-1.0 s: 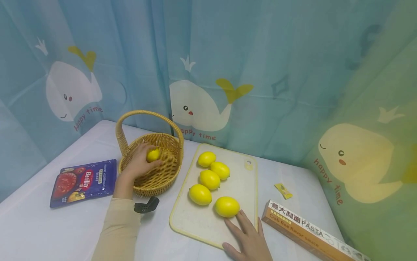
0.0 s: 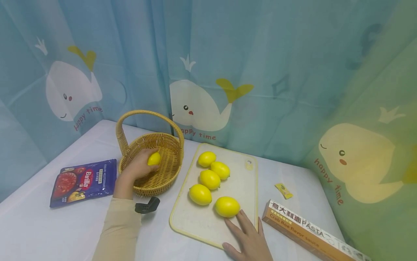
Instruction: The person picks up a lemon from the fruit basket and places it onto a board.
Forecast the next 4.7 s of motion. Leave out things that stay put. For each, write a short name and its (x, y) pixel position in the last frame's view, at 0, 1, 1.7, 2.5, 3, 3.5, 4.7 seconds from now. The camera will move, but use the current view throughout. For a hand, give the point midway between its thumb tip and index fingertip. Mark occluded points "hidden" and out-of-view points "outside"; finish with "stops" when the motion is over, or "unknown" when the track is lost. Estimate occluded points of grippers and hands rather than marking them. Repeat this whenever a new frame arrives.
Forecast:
yellow lemon: (153, 159) (154, 160) (154, 156) (159, 160) (168, 164) (178, 169) (193, 176)
left hand: (165, 157) (166, 158) (167, 155) (174, 160) (183, 165) (194, 170) (209, 179)

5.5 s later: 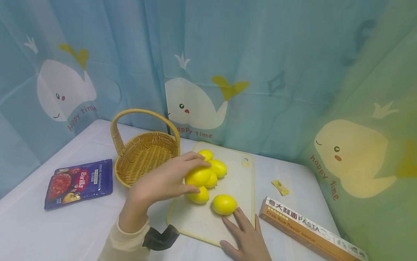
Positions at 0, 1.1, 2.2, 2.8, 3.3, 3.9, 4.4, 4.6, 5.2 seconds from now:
yellow lemon: (197, 176) (213, 176) (220, 177) (223, 178) (228, 179) (229, 182) (230, 183) stops
left hand: (213, 180) (227, 179) (234, 180) (237, 182) (240, 183) (242, 184) stops

